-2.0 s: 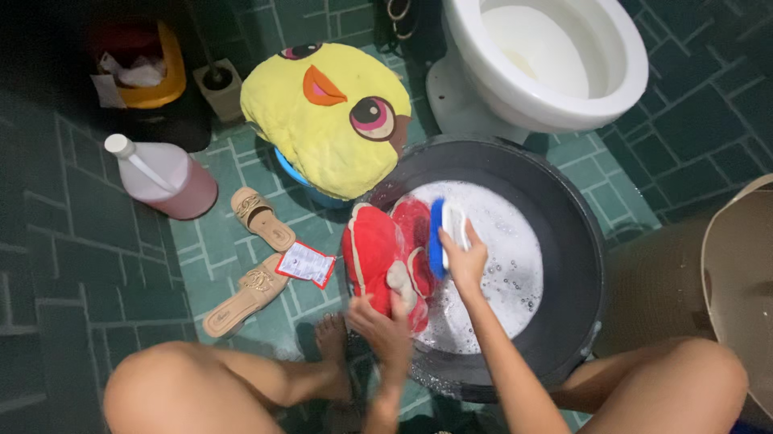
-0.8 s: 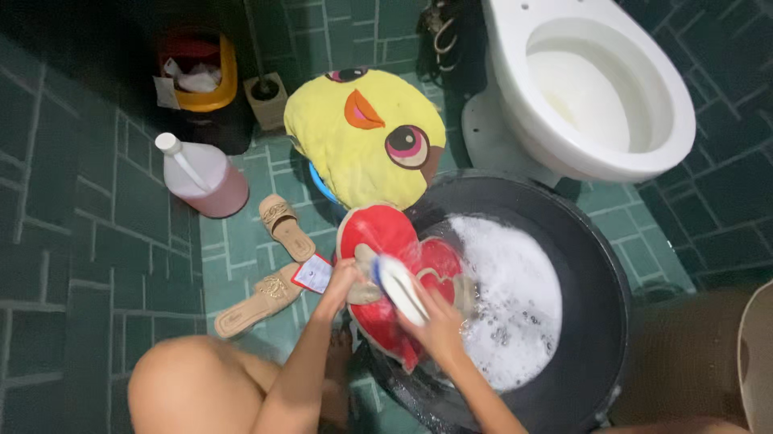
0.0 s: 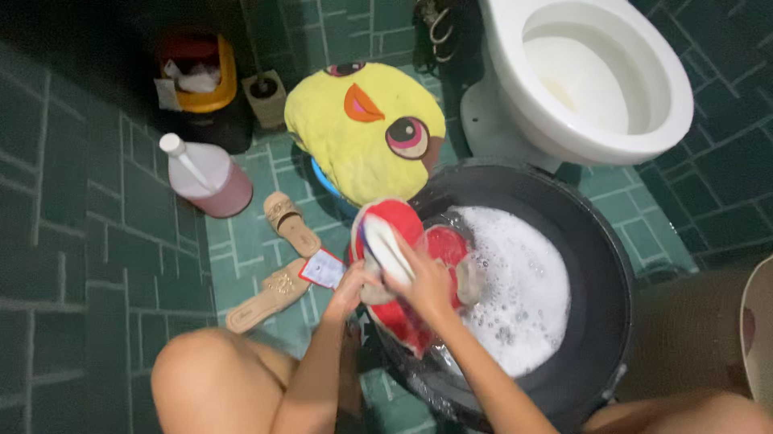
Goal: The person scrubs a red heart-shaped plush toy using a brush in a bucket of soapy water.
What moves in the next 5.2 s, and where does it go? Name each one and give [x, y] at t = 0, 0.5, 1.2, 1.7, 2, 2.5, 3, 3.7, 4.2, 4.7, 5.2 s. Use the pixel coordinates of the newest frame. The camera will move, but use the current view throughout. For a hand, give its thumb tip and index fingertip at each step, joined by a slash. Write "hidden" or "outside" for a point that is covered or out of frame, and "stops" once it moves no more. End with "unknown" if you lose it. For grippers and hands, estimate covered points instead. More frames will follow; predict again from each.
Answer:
white scrub brush with blue bristles: [386, 250] [384, 264] [403, 307] [392, 303] [391, 284] [392, 285] [390, 242] [414, 275] [392, 254] [400, 256] [373, 228]
left hand: [374, 280]/[377, 261] [368, 281]/[376, 260] [377, 275]/[386, 260] [379, 255]/[389, 263] [379, 259]/[388, 256] [377, 263]/[387, 258] [381, 263]/[391, 264] [377, 263]/[390, 266] [372, 265]/[383, 264] [375, 263]/[390, 267] [379, 265]/[394, 269]
right hand: [386, 273]/[397, 236] [384, 288]/[395, 252] [399, 326]/[417, 280] [383, 319]/[414, 276] [382, 298]/[408, 256] [387, 302]/[411, 263] [385, 251]/[409, 221] [398, 287]/[432, 263] [383, 266]/[412, 235] [392, 264]/[414, 230] [365, 244]/[387, 209]

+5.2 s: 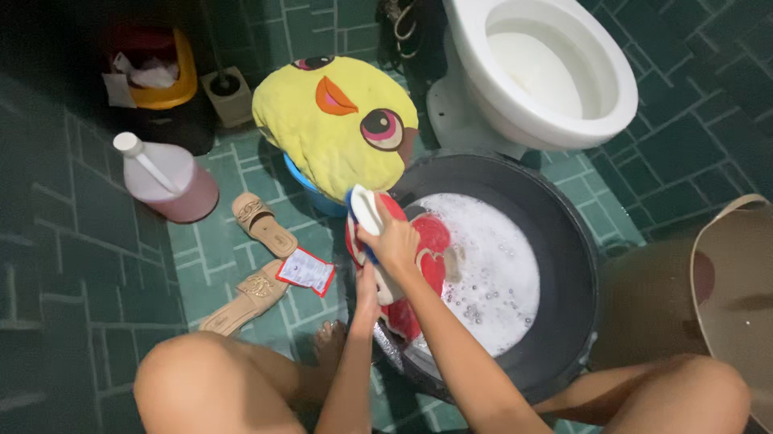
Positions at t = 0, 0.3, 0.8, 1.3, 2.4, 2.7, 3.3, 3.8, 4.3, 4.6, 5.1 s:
red heart-shaped plush toy: [399, 265] [392, 257] [394, 257] [390, 256] [406, 270] [403, 267] [407, 270] [415, 280] [391, 300] [375, 292] [377, 296]
white scrub brush with blue bristles: [365, 217] [410, 308] [406, 303] [443, 272] [385, 233] [408, 261] [461, 269] [450, 245] [439, 246] [420, 250] [401, 289]
left hand: [367, 258]/[382, 261] [371, 259]/[387, 262] [369, 261]/[385, 270] [402, 286]/[389, 268] [408, 306]/[402, 295] [405, 296]/[400, 286] [419, 278]/[416, 258] [482, 283]/[465, 273] [400, 283]/[382, 270] [351, 262]/[338, 257] [327, 271]/[325, 269]
right hand: [358, 233]/[378, 198] [405, 308]/[424, 274] [399, 321]/[423, 279] [432, 290]/[464, 258] [386, 261]/[394, 222] [410, 281]/[426, 241] [453, 275]/[479, 255] [467, 246]/[448, 247] [434, 260]/[463, 244] [415, 282]/[445, 247] [403, 324]/[429, 286]

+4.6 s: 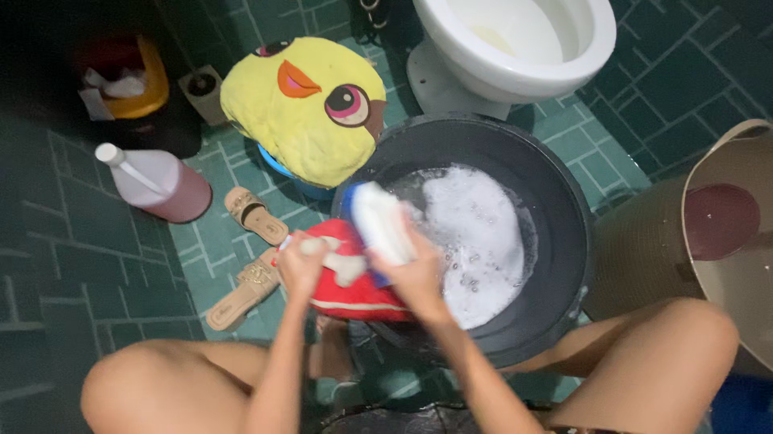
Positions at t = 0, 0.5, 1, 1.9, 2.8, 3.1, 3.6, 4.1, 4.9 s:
white scrub brush with blue bristles: [378, 227] [378, 266] [365, 262] [353, 269] [360, 250] [338, 247] [330, 264] [383, 293] [398, 322]
left hand: [325, 246]/[312, 243] [313, 257]/[311, 255] [324, 261]/[315, 260] [329, 265]/[309, 257] [323, 263]/[322, 266] [322, 264]/[324, 267] [314, 264]/[316, 260] [318, 275]/[315, 269] [318, 272]/[320, 270]
right hand: [375, 258]/[404, 220] [382, 300]/[406, 260] [359, 287]/[383, 253] [351, 291]/[373, 249] [354, 273]/[373, 233] [336, 265]/[347, 227] [330, 286]/[338, 247] [376, 302]/[393, 264] [391, 341]/[413, 302]

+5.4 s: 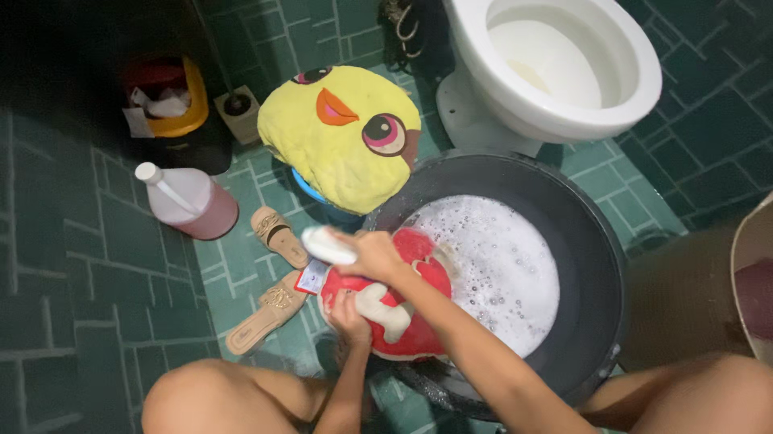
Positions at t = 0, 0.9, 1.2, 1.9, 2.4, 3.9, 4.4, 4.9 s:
red heart-shaped plush toy: [389, 297] [392, 302] [394, 298] [393, 301] [386, 296] [383, 278] [392, 280] [397, 274]
white scrub brush with blue bristles: [330, 246] [528, 285] [445, 275] [480, 311] [451, 326] [431, 367] [425, 362] [413, 355]
left hand: [351, 298]/[351, 295] [344, 297]/[350, 298] [345, 296]/[351, 297] [349, 288]/[352, 287] [349, 289]/[351, 286] [348, 239]/[354, 238] [365, 245]/[375, 247] [369, 267]/[379, 256]
right hand: [339, 269]/[335, 227] [508, 288]/[530, 288] [445, 283]/[449, 285] [484, 339]/[489, 302] [467, 349]/[462, 307] [433, 387]/[430, 343] [421, 380]/[420, 337] [414, 376]/[415, 341]

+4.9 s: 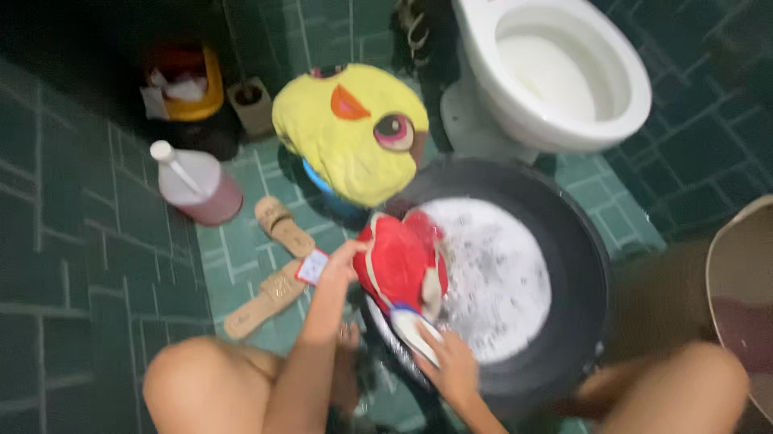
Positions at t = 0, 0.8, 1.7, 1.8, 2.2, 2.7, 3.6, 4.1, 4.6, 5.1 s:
red heart-shaped plush toy: [401, 263] [400, 271] [395, 271] [395, 271] [399, 265] [470, 265] [438, 310] [457, 313] [452, 310] [427, 312]
white scrub brush with blue bristles: [415, 334] [442, 267] [495, 326] [494, 327] [490, 321] [493, 316] [513, 280] [458, 307] [471, 299] [517, 320]
left hand: [375, 253]/[385, 244] [384, 237]/[391, 228] [381, 199]/[371, 193] [432, 199]/[421, 201] [439, 240]/[413, 227] [470, 214]/[460, 207] [398, 312]/[399, 312] [413, 223]/[393, 221] [401, 270]/[390, 286] [354, 286]/[353, 286]
right hand: [416, 355]/[419, 320] [434, 287]/[458, 259] [485, 331]/[524, 317] [483, 330]/[521, 318] [481, 321]/[517, 321] [497, 303]/[487, 315] [502, 289]/[525, 281] [463, 329]/[473, 294] [469, 315]/[486, 283] [500, 316]/[520, 307]

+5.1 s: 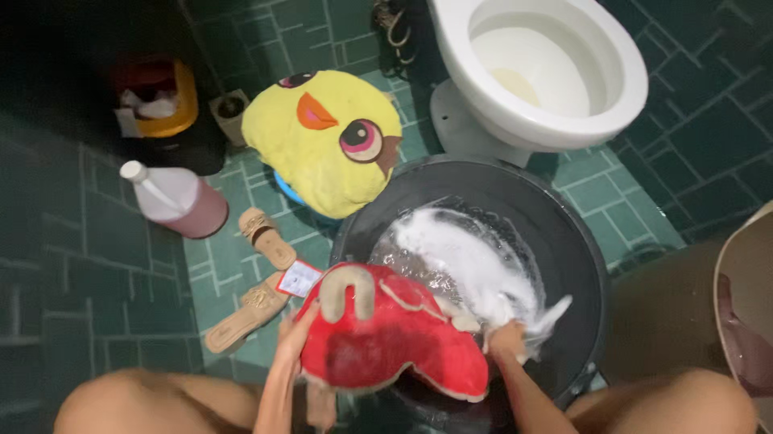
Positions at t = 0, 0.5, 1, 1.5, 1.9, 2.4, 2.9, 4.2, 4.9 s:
red heart-shaped plush toy: [389, 332] [401, 331] [402, 332] [410, 340] [381, 334] [385, 336] [380, 346] [371, 343] [380, 327]
white scrub brush with blue bristles: [498, 333] [362, 305] [393, 343] [381, 368] [330, 361] [328, 380] [324, 370] [393, 392] [333, 327]
left hand: [314, 305]/[317, 304] [334, 292]/[337, 289] [338, 293]/[344, 286] [338, 311]/[353, 306] [292, 316]/[314, 297] [314, 317]/[334, 302] [304, 338]/[334, 311] [292, 328]/[340, 305] [326, 281]/[335, 276]
right hand: [479, 328]/[502, 318] [367, 350]/[385, 303] [392, 375]/[410, 335] [378, 396]/[400, 347] [338, 384]/[346, 339] [328, 395]/[339, 352] [324, 380]/[324, 339] [391, 416]/[398, 376] [351, 361]/[362, 321]

